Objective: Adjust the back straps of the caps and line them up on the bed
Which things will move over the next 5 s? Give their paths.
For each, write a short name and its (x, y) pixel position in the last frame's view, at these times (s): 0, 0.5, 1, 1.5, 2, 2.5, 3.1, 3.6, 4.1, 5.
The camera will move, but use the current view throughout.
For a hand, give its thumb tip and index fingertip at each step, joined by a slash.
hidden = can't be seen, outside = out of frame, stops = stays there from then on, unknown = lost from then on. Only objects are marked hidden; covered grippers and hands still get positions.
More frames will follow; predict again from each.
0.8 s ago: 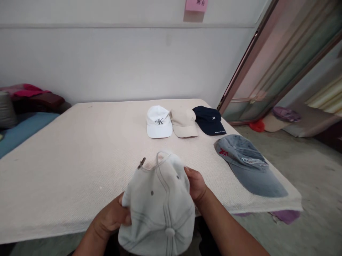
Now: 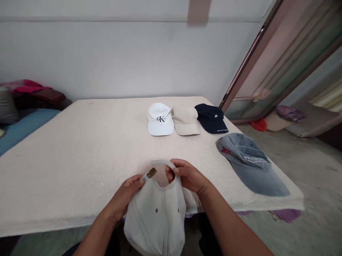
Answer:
pale blue baseball cap: (157, 213) (155, 214) (154, 218) (154, 218) (154, 219) (154, 220) (154, 222) stops
left hand: (146, 180)/(151, 180) (145, 180)/(148, 176) (149, 181)/(152, 181) (146, 182)/(150, 178) (145, 181)/(150, 181) (145, 181)/(148, 183) (149, 184)/(150, 188) (152, 187)/(151, 190) (155, 190)/(152, 196) (153, 186)/(154, 188)
right hand: (174, 172)/(169, 171) (173, 157)/(166, 161) (157, 174)/(155, 177) (170, 166)/(166, 166) (164, 170)/(166, 175) (163, 178)/(166, 181) (164, 183)/(163, 188) (162, 186)/(163, 191) (162, 190)/(165, 193) (163, 191)/(162, 192)

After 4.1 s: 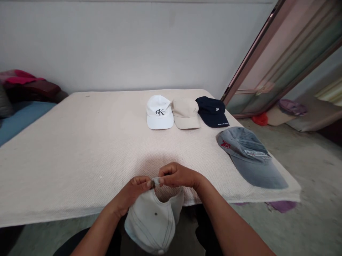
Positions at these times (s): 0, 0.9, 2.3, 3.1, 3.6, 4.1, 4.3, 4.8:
left hand: (153, 183)/(151, 189) (152, 179)/(153, 181) (154, 183)/(154, 189) (153, 182)/(152, 185) (154, 180)/(153, 183) (153, 179)/(151, 184) (154, 178)/(153, 182) (155, 182)/(153, 186)
right hand: (161, 183)/(163, 186) (161, 183)/(161, 185) (160, 184)/(160, 184) (156, 178)/(157, 178) (155, 178)/(158, 179) (157, 178)/(159, 178) (157, 178)/(158, 177) (160, 184)/(159, 181)

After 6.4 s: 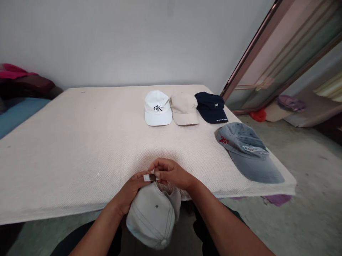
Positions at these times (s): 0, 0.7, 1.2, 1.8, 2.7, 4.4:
pale blue baseball cap: (153, 213) (151, 214) (154, 214) (154, 215) (161, 214) (209, 150)
left hand: (154, 180)/(157, 177) (149, 178)/(153, 176) (150, 180)/(149, 181) (152, 181)/(156, 177) (153, 180)/(155, 184) (180, 148)/(179, 144)
right hand: (155, 174)/(151, 172) (158, 172)/(162, 177) (156, 178)/(159, 180) (156, 178)/(151, 174) (152, 183)/(154, 181) (210, 143)/(210, 135)

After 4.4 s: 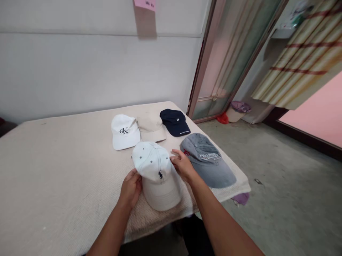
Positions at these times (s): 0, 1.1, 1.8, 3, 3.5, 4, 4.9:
pale blue baseball cap: (157, 173) (135, 190) (135, 190) (135, 190) (135, 190) (138, 194) hidden
left hand: (143, 171)/(143, 167) (48, 250)/(54, 243) unknown

